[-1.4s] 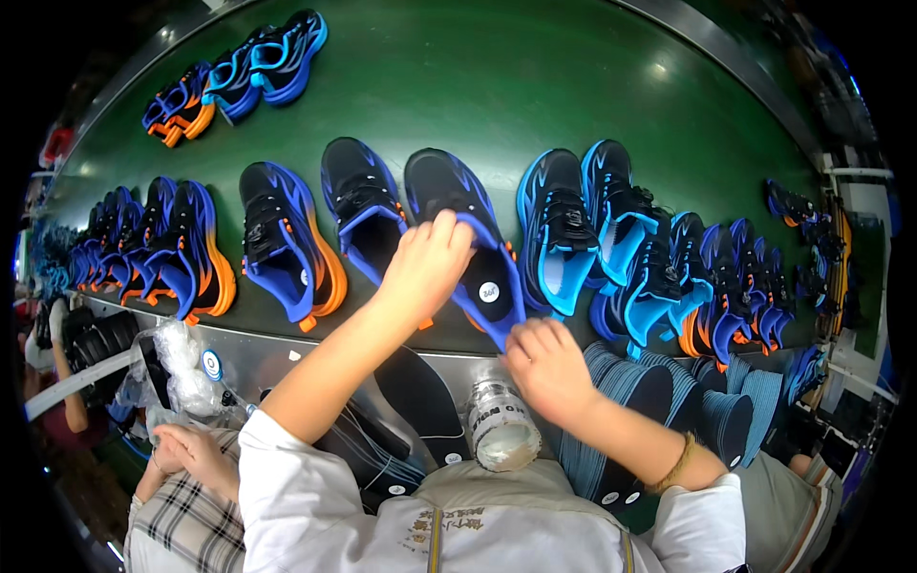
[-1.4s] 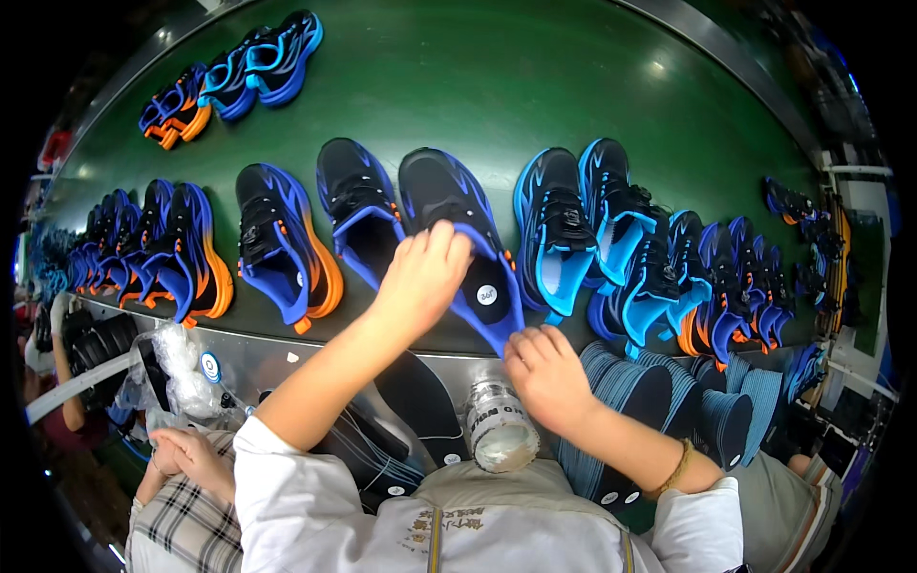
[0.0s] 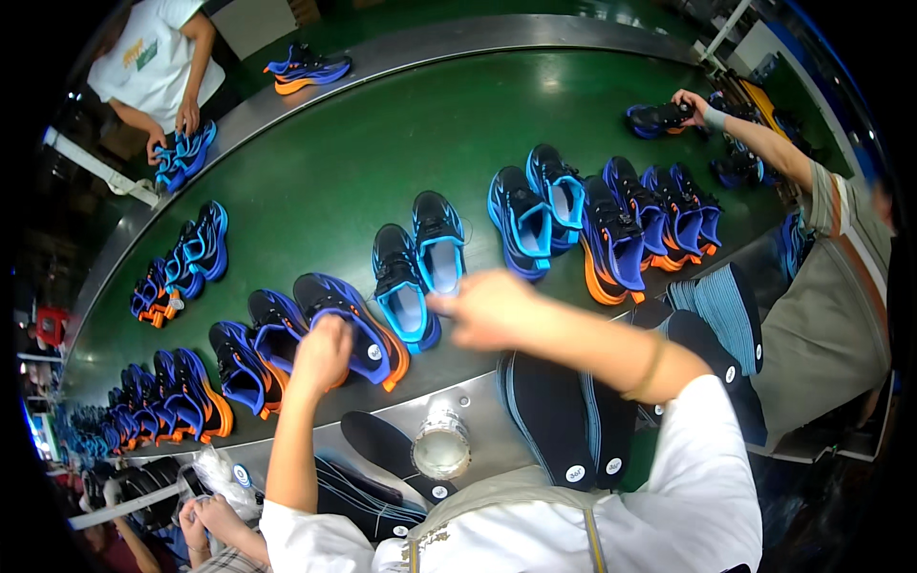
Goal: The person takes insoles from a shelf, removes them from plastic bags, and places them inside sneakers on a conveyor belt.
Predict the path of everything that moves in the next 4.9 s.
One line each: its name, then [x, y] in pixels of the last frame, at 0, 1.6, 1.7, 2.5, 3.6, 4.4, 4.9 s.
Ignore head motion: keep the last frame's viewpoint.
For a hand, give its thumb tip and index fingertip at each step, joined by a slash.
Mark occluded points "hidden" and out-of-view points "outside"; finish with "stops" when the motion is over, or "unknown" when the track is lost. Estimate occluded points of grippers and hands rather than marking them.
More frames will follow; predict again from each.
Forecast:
black and cyan sneaker: [405, 286] [405, 286] [405, 286] [405, 286] [405, 286] [442, 269] [466, 275]
stack of black insoles: [566, 415] [586, 408] [585, 409] [644, 380] stops
stack of black insoles: [709, 332] [709, 332] [709, 332] [723, 318] [720, 312] [739, 295] [739, 295]
black insole with white sticker: hidden hidden hidden hidden hidden [735, 306] [757, 259]
left hand: [348, 330]/[342, 331] [545, 412]/[560, 397] [533, 417]/[545, 400] [711, 361]/[678, 365] [711, 276]/[686, 286] [441, 253]/[419, 226] [442, 241]/[431, 240]
right hand: [477, 324]/[452, 290] [633, 363]/[622, 338] [641, 366]/[628, 346] [707, 368]/[720, 322] [753, 279]/[732, 279] [744, 338]/[751, 318] [759, 298]/[766, 273]

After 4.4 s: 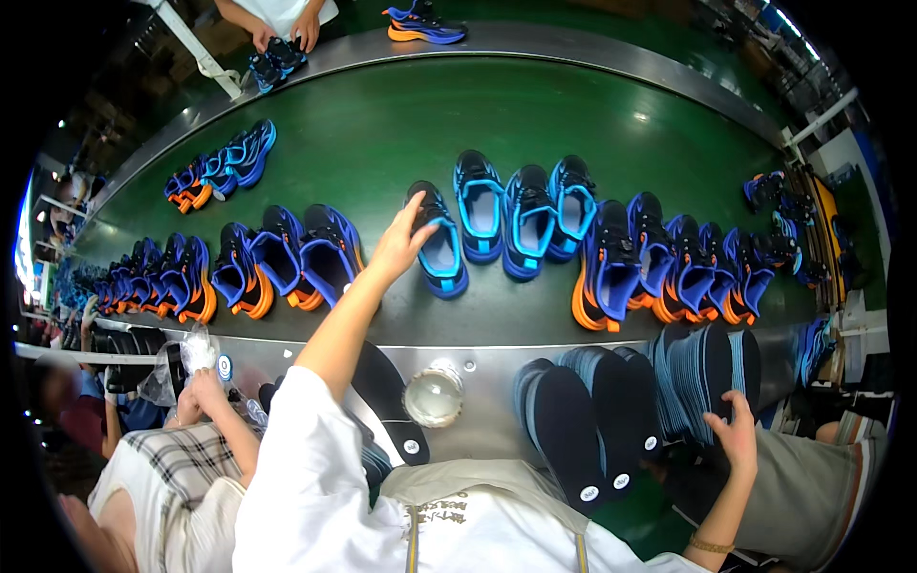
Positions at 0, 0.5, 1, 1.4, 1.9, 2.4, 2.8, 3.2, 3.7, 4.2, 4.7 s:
black and cyan sneaker: [437, 241] [455, 253] [442, 252] [443, 249] [447, 260] [443, 255] [459, 267] [423, 260] [390, 267] stops
black and cyan sneaker: [479, 205] [479, 205] [479, 205] [479, 205] [479, 205] [479, 205] [479, 205] [479, 205] [479, 205] [455, 201] [483, 236]
black and cyan sneaker: [527, 222] [527, 222] [527, 222] [527, 222] [527, 222] [527, 222] [527, 222] [528, 221] [557, 262] [582, 242] [582, 242]
black and cyan sneaker: [570, 206] [570, 206] [570, 206] [570, 206] [570, 206] [570, 206] [570, 206] [575, 196] [589, 234] [615, 214] [615, 214]
black insole with white sticker: [716, 380] [750, 330] [450, 253] [453, 259] [456, 261] [454, 267] [472, 273] [424, 260] [392, 272] stops
left hand: [434, 222]/[423, 192] [441, 212]/[433, 210] [431, 218]/[430, 225] [438, 234]/[429, 223] [433, 230]/[433, 229] [432, 233]/[421, 217] [464, 275]/[458, 255] [405, 232]/[405, 220] [389, 251]/[385, 249] [421, 194]/[441, 153] [466, 201]/[461, 198]
right hand: [715, 418]/[731, 400] [741, 375]/[757, 351] [467, 272]/[469, 266] [469, 293]/[476, 275] [468, 279]/[471, 274] [462, 297]/[489, 294] [504, 333]/[500, 320] [542, 237]/[568, 219] [597, 271]/[598, 252] [758, 323]/[763, 301] [788, 393]/[797, 380]

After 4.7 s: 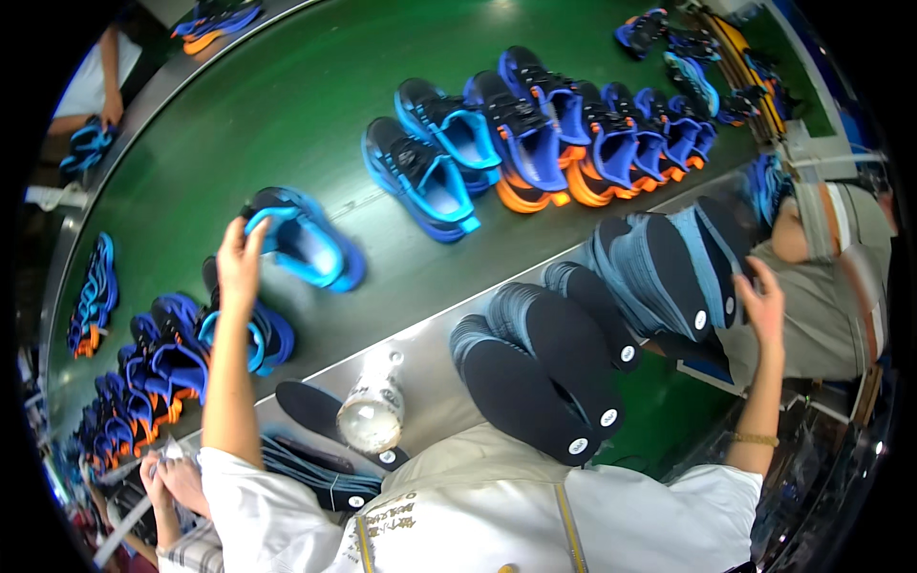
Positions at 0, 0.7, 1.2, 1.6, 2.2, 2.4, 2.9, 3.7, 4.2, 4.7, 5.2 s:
black and cyan sneaker: [301, 241] [319, 246] [328, 252] [328, 245] [338, 248] [340, 246] [341, 249] [322, 256] [313, 256] stops
black and cyan sneaker: [418, 179] [418, 179] [418, 179] [418, 179] [418, 179] [418, 179] [418, 179] [418, 179] [418, 179] [398, 191] [415, 203]
black insole with white sticker: [728, 244] [331, 256] [354, 261] [358, 258] [364, 257] [368, 255] [364, 255] [331, 270] [327, 272] [324, 274] [320, 276]
black insole with white sticker: hidden hidden hidden hidden hidden hidden hidden hidden hidden [708, 247] [433, 206]
left hand: [260, 222]/[257, 219] [299, 226]/[302, 231] [304, 232]/[316, 246] [309, 239]/[314, 252] [313, 240]/[318, 252] [312, 242]/[315, 249] [307, 240]/[293, 238] [288, 260]/[282, 254] [394, 202]/[365, 173] [369, 148]/[369, 178] [405, 178]/[391, 195]
right hand: [741, 275]/[750, 256] [357, 283]/[360, 277] [378, 286]/[376, 278] [376, 279]/[386, 265] [367, 266]/[370, 257] [376, 274]/[380, 260] [384, 282]/[391, 271] [385, 315]/[372, 302] [665, 250]/[674, 222] [715, 293]/[728, 265] [467, 230]/[466, 223]

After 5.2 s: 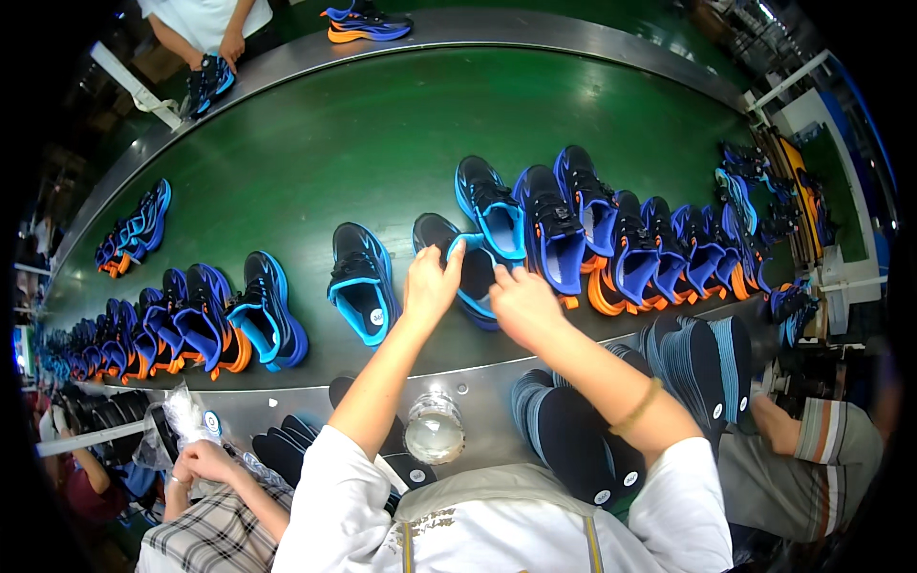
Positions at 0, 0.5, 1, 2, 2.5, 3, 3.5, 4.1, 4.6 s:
black and cyan sneaker: [461, 269] [460, 268] [458, 270] [468, 284] [428, 257] [425, 276] [405, 272] stops
black and cyan sneaker: [491, 209] [491, 209] [491, 209] [491, 209] [491, 209] [491, 209] [491, 209] [474, 272] [475, 276]
black insole with white sticker: [477, 278] [476, 282] [473, 278] [488, 300] [448, 294] [417, 289] [433, 297] hidden hidden
black insole with white sticker: hidden hidden hidden hidden hidden [757, 350] [782, 295] [533, 302] [498, 303]
left hand: [460, 247]/[443, 257] [457, 245]/[446, 257] [457, 246]/[442, 270] [473, 295]/[465, 283] [394, 242]/[390, 234] [394, 261]/[389, 251] [486, 219]/[457, 218] [484, 228]/[463, 248] [476, 244]/[460, 265]
right hand: [500, 306]/[500, 300] [491, 311]/[498, 293] [480, 293]/[483, 288] [530, 355]/[532, 344] [435, 329]/[429, 312] [746, 347]/[757, 327] [765, 337]/[778, 317] [526, 297]/[533, 301] [491, 299]/[495, 298]

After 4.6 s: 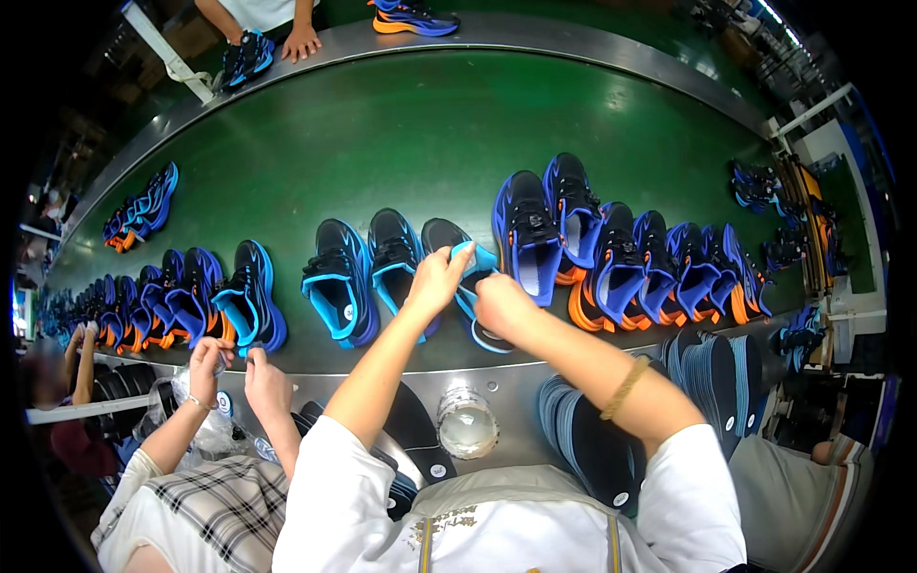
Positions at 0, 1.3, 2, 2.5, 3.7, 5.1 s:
black and purple sneaker with orange heel: [612, 268] [612, 268] [612, 268] [612, 268] [612, 268] [674, 255]
black and purple sneaker with orange heel: [652, 266] [652, 266] [652, 266] [652, 266] [652, 266] [697, 247]
black and purple sneaker with orange heel: [688, 274] [688, 274] [688, 274] [688, 274] [673, 266] [714, 245]
black insole with white sticker: [484, 308] [466, 297] stops
left hand: [466, 246]/[450, 267] [461, 254]/[445, 266] [451, 291]/[449, 279] [442, 261]/[443, 266] [517, 416]/[521, 397] [562, 416]/[565, 388]
right hand: [478, 304]/[483, 302] [474, 315]/[476, 306] [500, 356]/[498, 345] [468, 345]/[465, 314] [698, 272]/[698, 252] [700, 294]/[699, 264]

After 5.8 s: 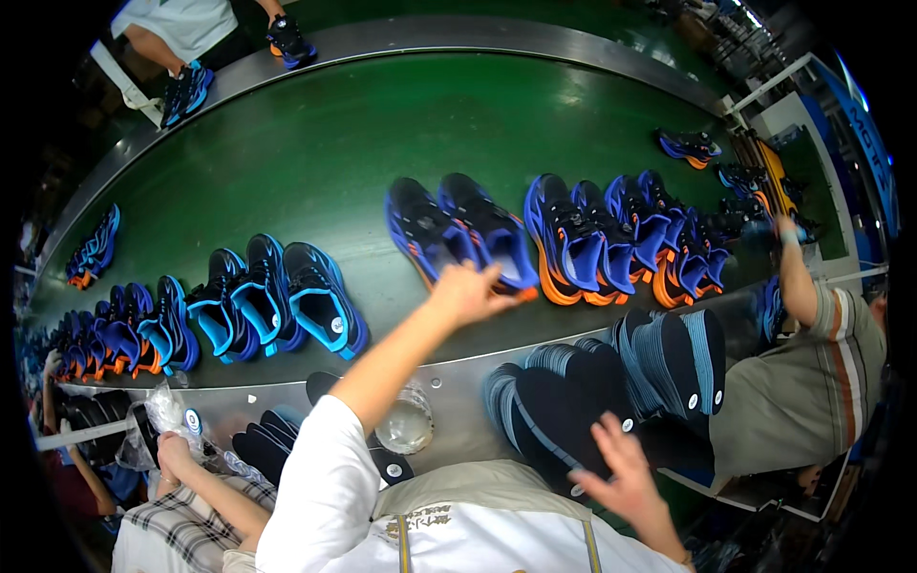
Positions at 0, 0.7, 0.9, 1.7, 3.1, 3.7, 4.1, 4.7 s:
black and purple sneaker with orange heel: [431, 235] [453, 264] [455, 263] [461, 265] [448, 271] [410, 253] stops
black and purple sneaker with orange heel: [489, 235] [507, 240] [507, 240] [507, 240] [507, 240] [510, 243] [498, 247] [492, 252]
black insole with white sticker: [559, 423] [471, 282] [473, 280] [478, 278] [456, 281] [413, 280] stops
black insole with white sticker: hidden hidden hidden hidden hidden [658, 354] [537, 297] [510, 269]
left hand: [508, 301]/[492, 271] [440, 226]/[438, 244] [446, 232]/[446, 245] [455, 235]/[448, 241] [429, 244]/[424, 235] [512, 250]/[513, 211] [500, 211]/[491, 224] [500, 228]/[480, 225]
right hand: [577, 478]/[595, 438] [497, 316]/[497, 315] [497, 302]/[495, 298] [474, 293]/[476, 291] [523, 347]/[514, 320] [669, 399]/[674, 385] [535, 288]/[538, 292] [519, 297]/[526, 278]

